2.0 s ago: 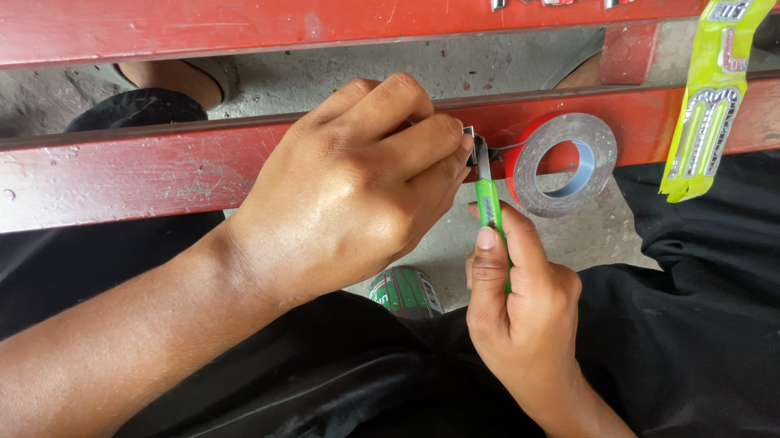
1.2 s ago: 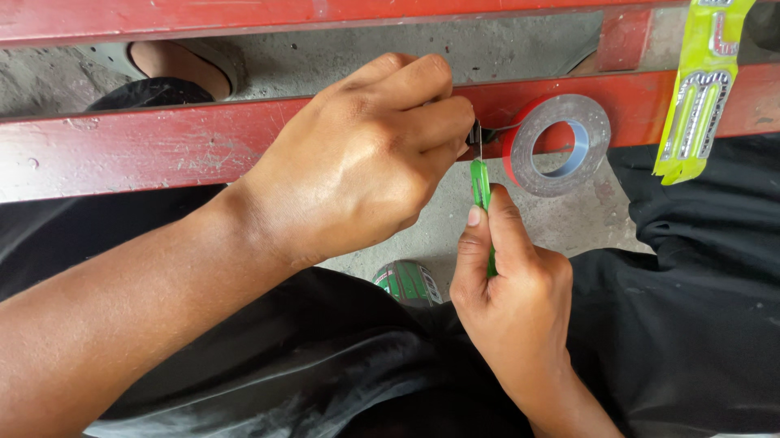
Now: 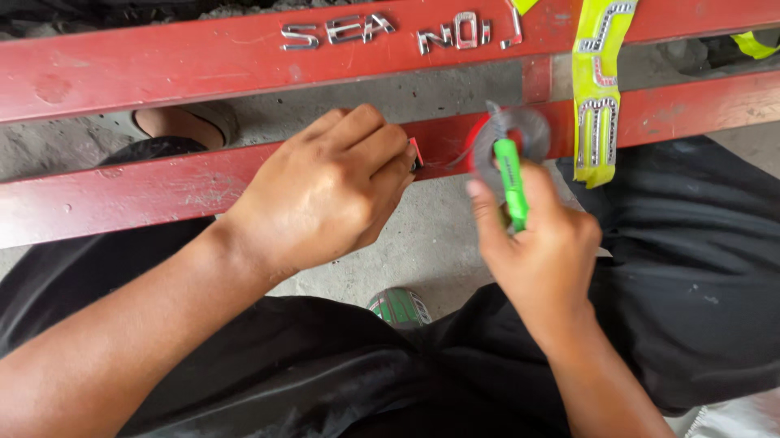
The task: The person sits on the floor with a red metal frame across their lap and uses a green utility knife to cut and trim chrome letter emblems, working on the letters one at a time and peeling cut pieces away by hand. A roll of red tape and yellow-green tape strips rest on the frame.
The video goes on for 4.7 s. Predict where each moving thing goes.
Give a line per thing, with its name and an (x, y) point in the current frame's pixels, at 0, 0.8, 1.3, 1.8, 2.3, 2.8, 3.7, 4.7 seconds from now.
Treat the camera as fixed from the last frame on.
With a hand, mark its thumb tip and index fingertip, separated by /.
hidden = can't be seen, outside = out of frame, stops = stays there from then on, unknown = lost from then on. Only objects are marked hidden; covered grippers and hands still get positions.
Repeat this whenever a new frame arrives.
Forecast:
green utility knife: (509, 170) (456, 209) (445, 207) (448, 200) (455, 199) (460, 196) (471, 209) (544, 259)
roll of red tape: (509, 144) (531, 132) stops
left hand: (393, 180)/(400, 161) (378, 169)/(401, 134) (376, 171)/(376, 162) (372, 170)/(383, 164) (383, 164)/(393, 162) (393, 157)/(390, 153) (398, 154)/(394, 150) (380, 155)/(385, 157)
right hand: (478, 188)/(509, 163) (452, 218)/(457, 196) (448, 216)/(454, 189) (453, 212)/(455, 182) (454, 210)/(468, 209) (458, 205)/(480, 210) (466, 218)/(491, 224) (542, 267)/(544, 284)

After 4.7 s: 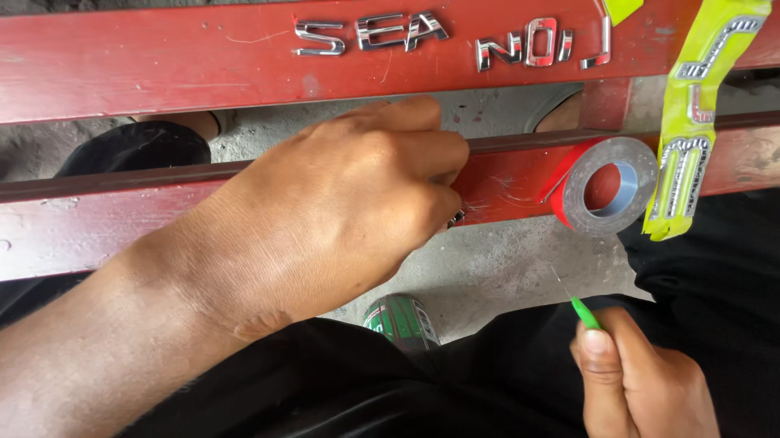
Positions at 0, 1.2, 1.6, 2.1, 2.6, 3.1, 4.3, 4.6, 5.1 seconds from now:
green utility knife: (586, 316) (500, 237) (498, 232) (503, 236) (604, 281) (599, 236) (494, 247) (496, 237) (488, 235)
chrome letter with red tape backing: (456, 218) (434, 209) (437, 212) (441, 215) (444, 218) (459, 224) (453, 201) (448, 187) (444, 185)
left hand: (419, 217)/(424, 217) (406, 214)/(396, 204) (410, 202)/(404, 197) (434, 201)/(431, 190) (413, 227)/(400, 210) (429, 257)/(419, 251) (417, 229)/(442, 197) (422, 213)/(436, 185) (407, 210)/(425, 188)
right hand: (586, 330)/(582, 343) (511, 237)/(507, 207) (510, 235)/(504, 206) (521, 243)/(514, 214) (593, 279)/(600, 249) (563, 264)/(555, 220) (506, 263)/(509, 236) (508, 252)/(510, 222) (502, 250)/(504, 219)

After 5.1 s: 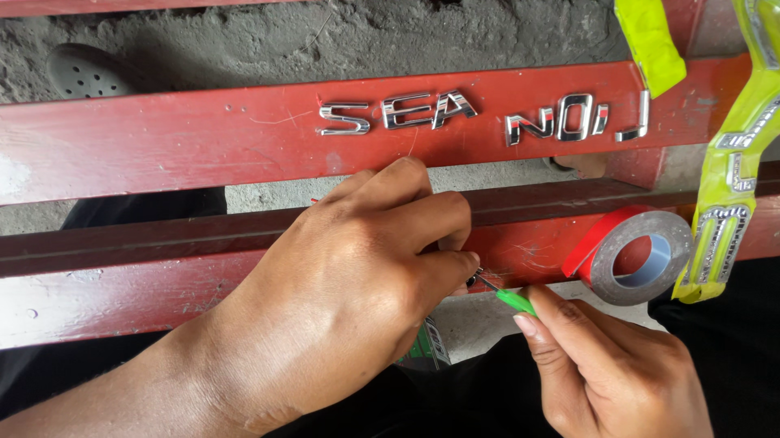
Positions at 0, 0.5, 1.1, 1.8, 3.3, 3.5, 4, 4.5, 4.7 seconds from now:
green utility knife: (514, 301) (511, 303) (511, 311) (565, 335) outside outside (665, 428) (703, 393) (697, 393)
chrome letter with red tape backing: (474, 276) (473, 277) (478, 281) (481, 289) outside outside outside (589, 355) (583, 363)
left hand: (434, 301)/(454, 278) (440, 303)/(442, 275) (433, 327)/(413, 309) (438, 316)/(445, 284) outside outside outside outside outside
right hand: (528, 317)/(532, 285) (523, 325)/(531, 295) (520, 322)/(534, 302) (563, 338)/(575, 317) (608, 430)/(622, 423) (597, 425)/(620, 409) (570, 404)/(597, 415) (596, 389)/(591, 379) (592, 395)/(576, 384)

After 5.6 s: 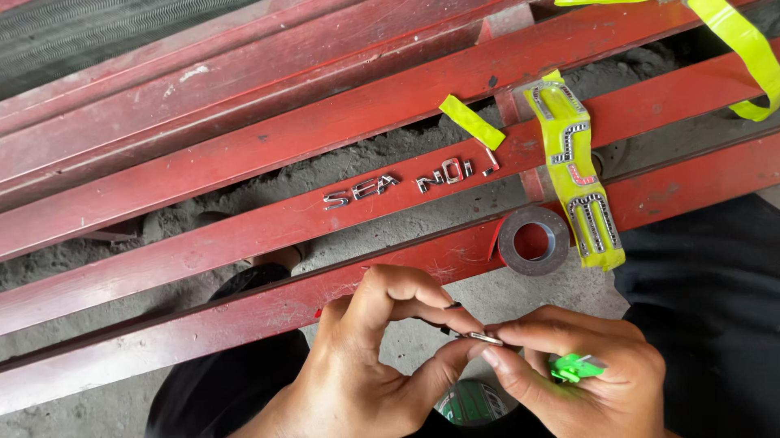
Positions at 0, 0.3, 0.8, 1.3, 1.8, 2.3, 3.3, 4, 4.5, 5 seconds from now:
green utility knife: (573, 367) (580, 365) (612, 310) (596, 307) (600, 301) (624, 329) (548, 309) (554, 311) (536, 314) (539, 316)
chrome letter with red tape backing: (483, 338) (484, 350) (529, 324) (524, 326) (570, 333) (665, 385) (575, 383) (466, 312) (413, 277) (428, 262)
left hand: (475, 352)/(434, 299) (471, 370)/(421, 280) (428, 312)/(419, 303) (399, 299)/(396, 291) (419, 299)/(418, 294) (426, 304)/(434, 278) (507, 430)/(527, 374) (430, 298)/(433, 261) (430, 289)/(434, 258) (435, 295)/(440, 252)
right hand: (492, 357)/(497, 331) (498, 364)/(497, 343) (545, 339)/(535, 326) (546, 329)/(525, 318) (577, 335)/(557, 336) (653, 374)/(638, 389) (591, 358)/(562, 379) (531, 323)/(521, 327) (522, 334)/(509, 321) (524, 336)/(510, 319)

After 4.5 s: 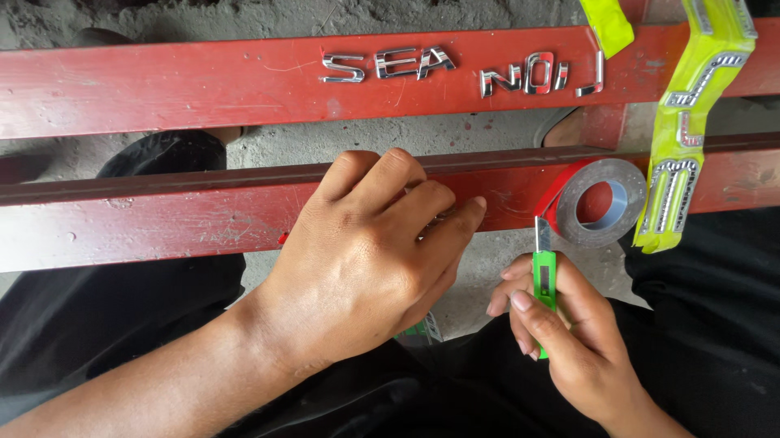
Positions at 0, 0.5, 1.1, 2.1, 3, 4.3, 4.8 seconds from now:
green utility knife: (544, 282) (545, 284) (522, 284) (501, 262) (503, 258) (507, 283) (522, 287)
chrome letter with red tape backing: (433, 224) (457, 206) (470, 223) (466, 211) (467, 212) (473, 215) (474, 216)
left hand: (453, 245)/(471, 205) (455, 252)/(480, 198) (458, 267)/(453, 211) (446, 231)/(458, 189) (457, 222)/(464, 202) (457, 216)/(446, 204) (457, 215)/(446, 211)
right hand: (522, 300)/(507, 281) (522, 302)/(507, 278) (508, 292)/(507, 259) (500, 275)/(497, 253) (503, 269)/(499, 252) (513, 298)/(536, 300) (523, 298)/(541, 294)

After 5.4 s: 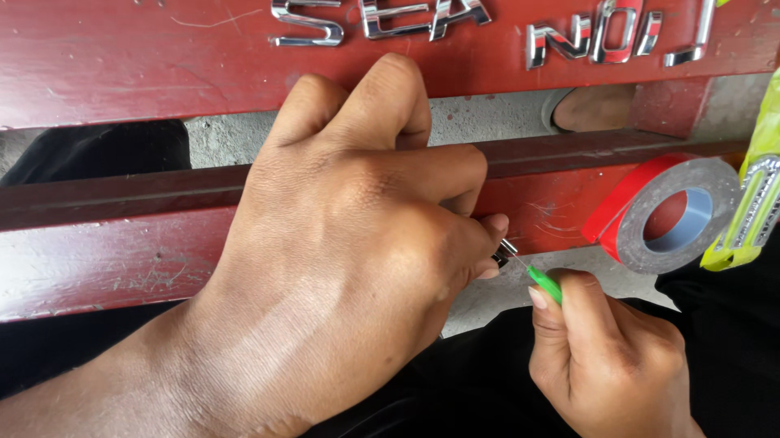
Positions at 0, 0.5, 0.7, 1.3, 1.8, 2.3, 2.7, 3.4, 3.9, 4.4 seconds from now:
green utility knife: (545, 283) (549, 279) (548, 277) (550, 279) (548, 282) (597, 302) (593, 286) (568, 258) (582, 267) (541, 318)
chrome letter with red tape backing: (503, 251) (503, 252) (502, 254) (507, 261) (511, 264) (510, 267) (509, 265) (489, 254) (481, 252) (489, 248)
left hand: (491, 244)/(470, 253) (477, 264)/(476, 248) (468, 280)/(465, 255) (460, 288)/(455, 264) (449, 280)/(449, 257) (481, 285)/(475, 267) (485, 295)/(482, 265) (473, 302)/(489, 273) (446, 293)/(470, 249) (457, 275)/(468, 236)
right hand: (536, 280)/(553, 288) (542, 275)/(557, 274) (543, 273)/(557, 272) (555, 282)/(576, 306) (556, 291)/(584, 307) (583, 305)/(596, 309) (555, 311)/(539, 285) (494, 258)/(513, 253) (527, 264)/(525, 247) (523, 313)/(523, 277)

